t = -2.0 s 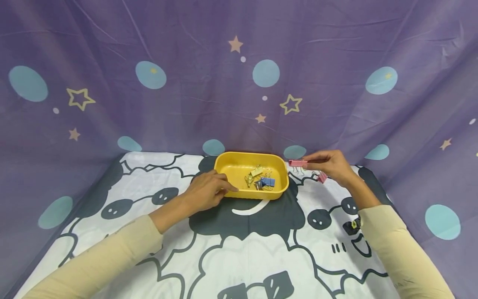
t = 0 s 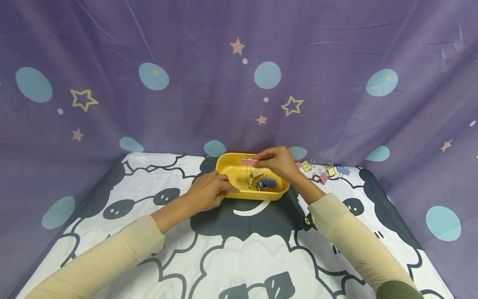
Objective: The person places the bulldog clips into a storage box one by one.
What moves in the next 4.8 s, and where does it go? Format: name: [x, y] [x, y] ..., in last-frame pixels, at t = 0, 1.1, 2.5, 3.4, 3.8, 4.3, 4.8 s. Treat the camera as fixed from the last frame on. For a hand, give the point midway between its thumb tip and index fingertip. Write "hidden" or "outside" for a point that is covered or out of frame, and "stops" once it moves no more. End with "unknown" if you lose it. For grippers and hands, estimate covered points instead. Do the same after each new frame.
right hand: [248, 163] [241, 161] [283, 160] [314, 166] [324, 167] [337, 168] [342, 171]

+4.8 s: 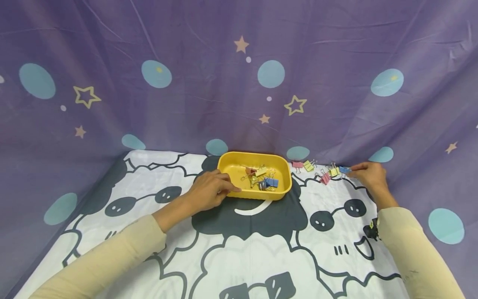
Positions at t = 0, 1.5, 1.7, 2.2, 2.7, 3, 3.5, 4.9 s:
blue bulldog clip: [344, 170] [346, 171] [346, 171] [346, 173] [349, 173] [347, 170] [339, 163] [300, 154]
left hand: [228, 192] [229, 192] [228, 192] [228, 193] [224, 189] [216, 188] stops
right hand: [345, 171] [342, 175] [342, 175] [347, 177] [351, 177] [348, 173] [340, 167] [299, 159]

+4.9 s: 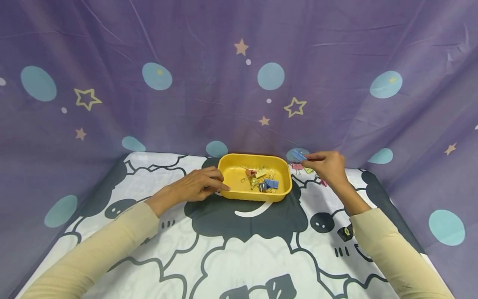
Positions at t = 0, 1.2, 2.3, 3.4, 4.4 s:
blue bulldog clip: [300, 155] [272, 164] [253, 174] [237, 184] [237, 184]
right hand: [299, 160] [272, 166] [253, 175] [239, 175] [258, 172]

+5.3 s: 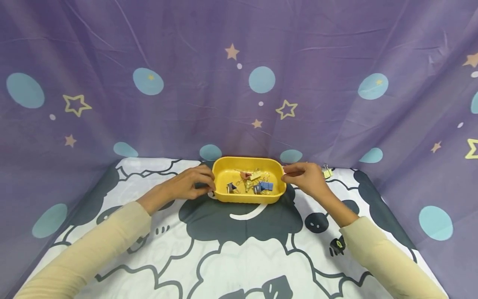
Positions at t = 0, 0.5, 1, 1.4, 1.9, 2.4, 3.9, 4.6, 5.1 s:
right hand: [278, 174] [296, 173] [308, 172] [314, 175] [315, 176] [314, 178] [311, 183] [310, 181] [310, 179]

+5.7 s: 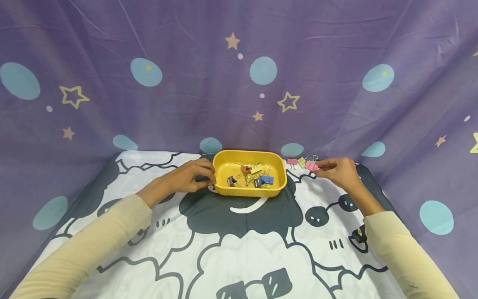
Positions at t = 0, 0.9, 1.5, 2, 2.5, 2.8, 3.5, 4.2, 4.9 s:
pink bulldog clip: [311, 166] [293, 165] [279, 168] [268, 186] stops
right hand: [310, 169] [292, 168] [278, 171] [280, 172] [285, 172] [290, 170] [310, 168] [319, 168] [323, 168]

